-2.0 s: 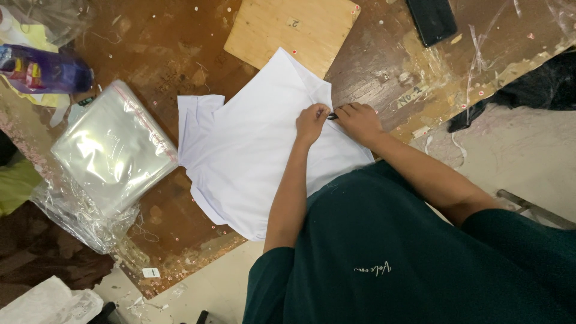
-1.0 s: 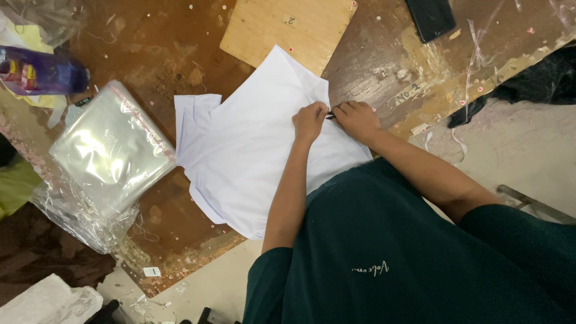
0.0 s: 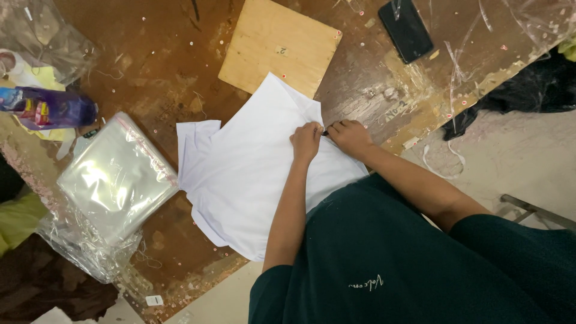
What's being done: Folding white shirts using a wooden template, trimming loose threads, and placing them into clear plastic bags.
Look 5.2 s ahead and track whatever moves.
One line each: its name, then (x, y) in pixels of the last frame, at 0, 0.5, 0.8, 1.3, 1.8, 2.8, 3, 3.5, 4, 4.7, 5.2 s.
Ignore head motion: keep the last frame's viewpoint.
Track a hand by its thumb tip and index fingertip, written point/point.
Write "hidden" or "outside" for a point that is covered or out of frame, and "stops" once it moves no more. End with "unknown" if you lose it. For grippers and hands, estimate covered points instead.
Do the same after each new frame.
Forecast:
thread snips: (326, 133) (326, 134) (326, 134) (326, 133) (325, 135) (373, 112) (381, 121) (408, 140) (366, 141) (360, 140) (361, 139)
left hand: (321, 129)/(321, 132) (321, 129)/(321, 133) (322, 128)/(322, 132) (321, 128)/(321, 131) (322, 128)/(322, 131) (227, 240)/(224, 241) (309, 172)/(307, 169) (362, 134)/(357, 134) stops
right hand: (330, 133)/(333, 131) (333, 134)/(334, 133) (333, 135)/(335, 133) (332, 134)/(335, 132) (331, 135)/(335, 135) (372, 116)/(378, 109) (379, 128)/(386, 121) (407, 144)/(413, 139) (367, 147)/(372, 140) (361, 145)/(367, 141) (361, 145)/(366, 142)

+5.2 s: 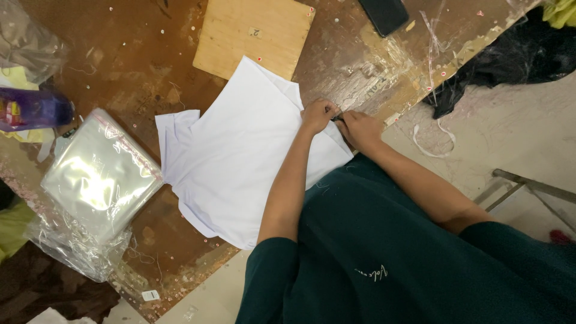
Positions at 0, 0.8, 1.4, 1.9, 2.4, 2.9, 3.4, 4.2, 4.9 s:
white shirt: (247, 157) (247, 157) (247, 157) (246, 153) (244, 146) (231, 143) (233, 138) (282, 187) (257, 139)
wooden folding board: (255, 33) (255, 33) (255, 33) (255, 33) (255, 33) (242, 34) (261, 27) (227, 127) (235, 197)
thread snips: (337, 117) (340, 115) (362, 76) (372, 69) stops
left hand: (335, 110)/(336, 111) (329, 99)/(330, 99) (198, 219)/(172, 231) (237, 183)/(222, 177) (234, 178)/(217, 171) (204, 157)/(189, 153) (113, 66)/(89, 62) (212, 240)/(207, 237) (199, 262)/(199, 255)
right hand: (337, 122)/(342, 118) (340, 121)/(345, 114) (355, 85)/(363, 64) (292, 160)/(284, 141) (289, 96)/(292, 78) (246, 29)/outside (256, 29)/(279, 8) (215, 117)/(214, 106) (168, 187)/(167, 170)

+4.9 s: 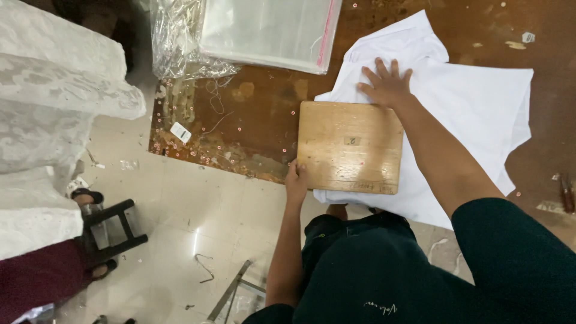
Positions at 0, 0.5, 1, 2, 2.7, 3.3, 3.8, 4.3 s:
white shirt: (423, 131) (428, 133) (428, 133) (419, 142) (435, 125) (426, 117) (414, 120) (412, 138)
wooden folding board: (350, 147) (351, 131) (355, 126) (315, 115) stops
left hand: (303, 165)/(297, 157) (305, 148)/(299, 139) (310, 144)/(302, 135) (354, 233)/(344, 221) (372, 177)/(380, 169) (370, 146)/(374, 140) (408, 25)/(393, 2) (367, 135)/(375, 133)
right hand: (358, 83)/(364, 69) (406, 177)/(414, 163) (438, 242)/(451, 232) (471, 239)/(451, 232) (430, 200)/(442, 186) (503, 183)/(519, 170) (505, 64)/(505, 49) (493, 145)/(497, 139)

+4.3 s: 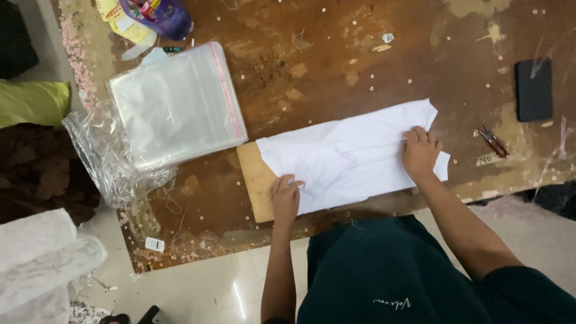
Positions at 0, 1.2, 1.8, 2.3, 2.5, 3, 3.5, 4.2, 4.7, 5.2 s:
white shirt: (349, 157) (344, 157) (324, 156) (305, 173) (305, 170) (303, 144) (339, 153) (340, 150) (344, 156) (345, 152)
wooden folding board: (256, 180) (256, 180) (256, 180) (256, 180) (256, 180) (291, 168) (384, 193) (389, 190) (375, 207) (393, 196)
left hand: (297, 190)/(303, 185) (412, 181)/(407, 159) (376, 200)/(376, 193) (273, 226)/(278, 221) (271, 228)/(268, 233) (281, 237)/(276, 242) (350, 234)/(349, 229) (345, 211)/(339, 211) (325, 164)/(317, 146) (327, 156)/(320, 139)
right hand: (406, 144)/(407, 137) (429, 120)/(435, 99) (359, 115)/(349, 110) (260, 170)/(253, 147) (269, 157)/(263, 140) (319, 132)/(315, 125) (404, 153)/(394, 149) (391, 150)/(397, 142) (402, 171)/(410, 167) (392, 212)/(393, 217)

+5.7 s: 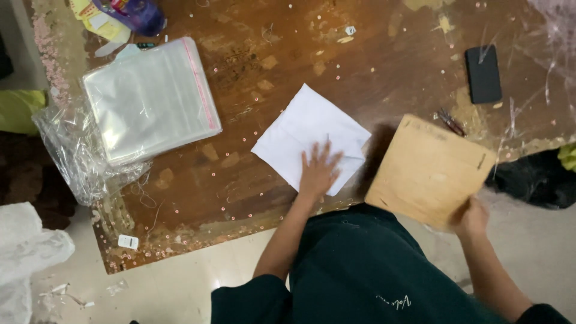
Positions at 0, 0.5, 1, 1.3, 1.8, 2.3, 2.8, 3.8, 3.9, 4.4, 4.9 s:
white shirt: (311, 137) (315, 146) (320, 156) (325, 151) (316, 147) (308, 120) (304, 120) (402, 138) (401, 145) (402, 154) (358, 177)
wooden folding board: (430, 173) (365, 39) stops
clear plastic bag: hidden hidden hidden hidden hidden hidden (140, 88) (294, 139) (294, 140) (280, 140) (290, 130)
left hand: (341, 169)/(342, 150) (308, 184)/(286, 180) (324, 191)/(299, 186) (314, 181)/(295, 167) (305, 175)/(284, 162) (331, 154)/(330, 141) (189, 110)/(186, 112) (322, 185)/(318, 168) (311, 185)/(306, 170) (338, 160)/(332, 141) (323, 151)/(337, 145)
right hand: (470, 195)/(466, 193) (402, 103)/(419, 95) (347, 144)/(348, 134) (356, 141)/(355, 133) (345, 147)/(353, 122) (307, 134)/(312, 138) (301, 125)/(309, 131) (396, 152)/(408, 156) (398, 158)/(407, 166) (407, 175)/(411, 168) (378, 192)/(371, 187)

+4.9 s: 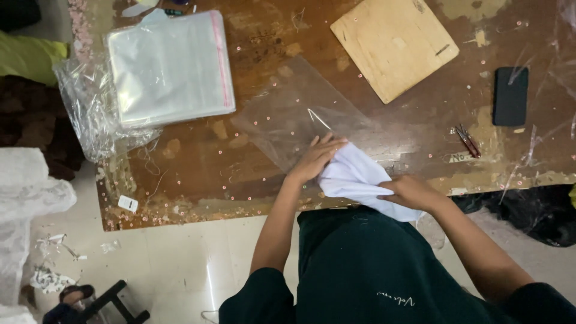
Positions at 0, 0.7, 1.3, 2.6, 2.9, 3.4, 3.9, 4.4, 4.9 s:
white shirt: (364, 180) (327, 122) (319, 129) (335, 142) (340, 111) (342, 124) (328, 117) stops
clear plastic bag: (304, 121) (316, 116) (325, 137) (341, 144) (343, 116) (346, 131) (333, 125) (330, 126) (328, 122)
left hand: (334, 148)/(348, 144) (393, 186)/(403, 172) (400, 203)/(410, 190) (334, 184)/(315, 177) (366, 144)/(353, 121) (344, 200)/(313, 178) (320, 191)/(317, 167) (331, 171)/(333, 154) (333, 173)/(335, 157)
right hand: (382, 198)/(376, 192) (365, 175)/(370, 170) (343, 154)/(344, 142) (370, 157)/(379, 135) (358, 157)/(363, 149) (383, 185)/(382, 177) (367, 178)/(377, 159) (342, 161)/(341, 152) (336, 156)/(333, 144)

